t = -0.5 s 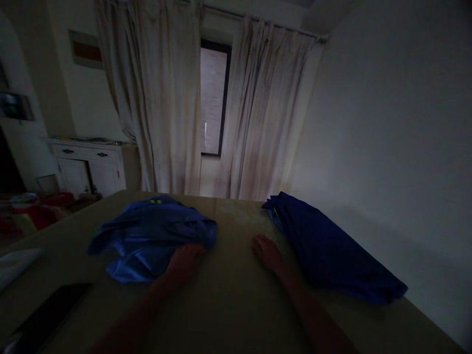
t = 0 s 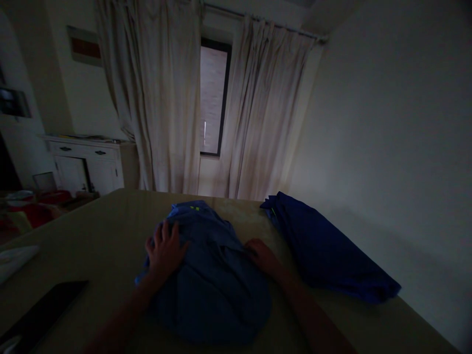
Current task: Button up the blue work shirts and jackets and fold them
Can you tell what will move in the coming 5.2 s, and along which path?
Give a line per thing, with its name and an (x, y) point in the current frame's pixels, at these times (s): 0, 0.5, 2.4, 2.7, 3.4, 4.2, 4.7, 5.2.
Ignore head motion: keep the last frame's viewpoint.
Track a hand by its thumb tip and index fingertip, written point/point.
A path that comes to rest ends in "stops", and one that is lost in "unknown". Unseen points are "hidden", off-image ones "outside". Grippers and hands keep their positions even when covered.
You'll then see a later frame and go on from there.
light blue work shirt with yellow stripes: (206, 270) (227, 241) (267, 244) (210, 278) (220, 271) (203, 239) (211, 245) (218, 290)
left hand: (187, 239)/(178, 225) (180, 222)/(175, 208) (168, 172)/(167, 177) (167, 238)/(166, 237) (198, 281)/(199, 269) (205, 284)/(210, 261) (224, 255)/(226, 257) (189, 290)/(189, 269)
right hand: (246, 252)/(242, 247) (309, 205)/(307, 200) (308, 250)/(292, 230) (283, 312)/(249, 268) (254, 243)/(254, 246) (250, 223)/(246, 226) (260, 219)/(258, 214) (252, 252)/(250, 244)

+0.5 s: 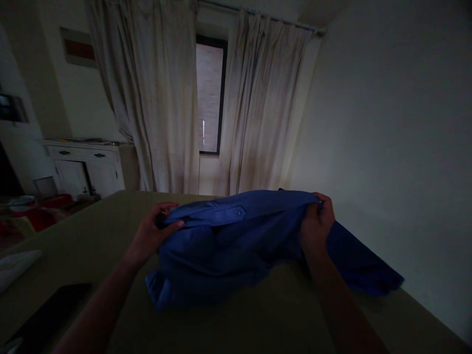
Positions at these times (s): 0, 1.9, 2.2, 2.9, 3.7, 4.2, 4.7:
light blue work shirt with yellow stripes: (225, 241) (266, 243) (212, 278) (221, 271) (202, 239) (211, 245) (218, 290)
left hand: (180, 222)/(175, 208) (166, 173)/(166, 178) (168, 239)/(167, 238) (200, 281)/(201, 269) (207, 283)/(212, 261) (225, 254)/(228, 256) (192, 290)/(191, 269)
right hand: (310, 201)/(307, 196) (309, 247)/(293, 227) (285, 310)/(251, 267) (255, 241)/(255, 244) (251, 221)/(246, 225) (260, 217)/(258, 212) (254, 251)/(251, 243)

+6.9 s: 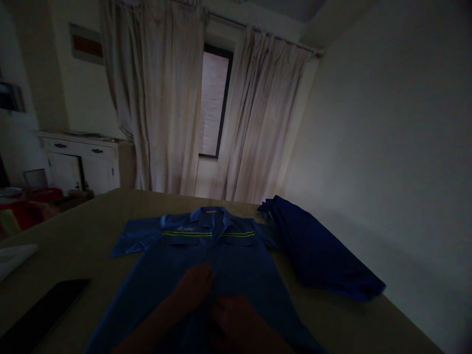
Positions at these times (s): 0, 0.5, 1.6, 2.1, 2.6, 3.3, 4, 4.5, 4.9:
light blue work shirt with yellow stripes: (209, 275) (204, 286) (206, 282) (206, 281) (208, 281) (206, 278) stops
left hand: (212, 271)/(210, 276) (216, 282)/(215, 279) (213, 267)/(210, 268) (215, 272)/(214, 269) (206, 262)/(211, 261) (204, 258)/(210, 259) (210, 255)/(210, 261) (211, 253)/(213, 261) (216, 277)/(222, 264)
right hand: (210, 335)/(210, 321) (212, 318)/(208, 320) (209, 299)/(206, 301) (211, 301)/(209, 300) (235, 352)/(231, 320) (215, 277)/(213, 277) (212, 273)/(210, 275) (216, 270)/(214, 266) (220, 267)/(213, 260)

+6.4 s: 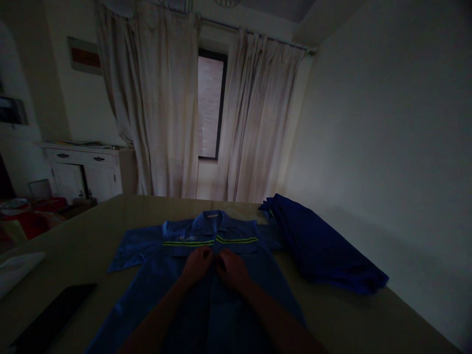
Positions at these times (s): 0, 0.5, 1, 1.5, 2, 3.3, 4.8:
left hand: (211, 253)/(213, 256) (211, 248)/(213, 252) (214, 247)/(214, 252) (214, 254)/(219, 251) (217, 254)/(220, 252) (216, 260)/(216, 247) (215, 257)/(223, 254)
right hand: (217, 263)/(216, 263) (216, 257)/(214, 261) (219, 257)/(219, 258) (218, 258)/(220, 259) (218, 257)/(220, 259) (229, 240)/(227, 245) (219, 254)/(219, 256)

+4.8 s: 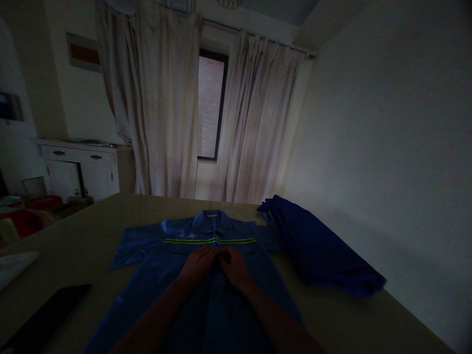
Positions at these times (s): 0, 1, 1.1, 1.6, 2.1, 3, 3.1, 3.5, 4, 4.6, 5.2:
left hand: (214, 258)/(222, 255) (213, 259)/(223, 250) (212, 259)/(223, 250) (211, 258)/(213, 261) (209, 265)/(213, 265) (212, 259)/(214, 261) stops

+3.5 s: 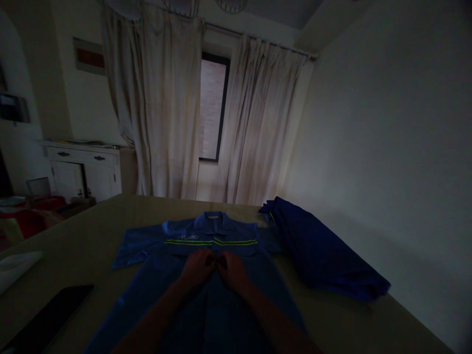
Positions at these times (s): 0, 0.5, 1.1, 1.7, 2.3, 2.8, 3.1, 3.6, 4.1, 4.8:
left hand: (212, 261)/(214, 261) (212, 260)/(214, 261) (215, 256)/(214, 260) (212, 261)/(214, 259) (208, 259)/(216, 252) (212, 292)/(217, 297) (211, 300)/(213, 298) (212, 294)/(220, 288) (216, 293)/(223, 290) (212, 298)/(216, 296)
right hand: (219, 264)/(217, 261) (219, 265)/(217, 262) (217, 262)/(217, 260) (223, 253)/(220, 253) (225, 280)/(220, 271) (223, 289)/(221, 279) (224, 294)/(222, 290) (218, 295)/(220, 298) (225, 287)/(218, 294) (220, 295)/(220, 289)

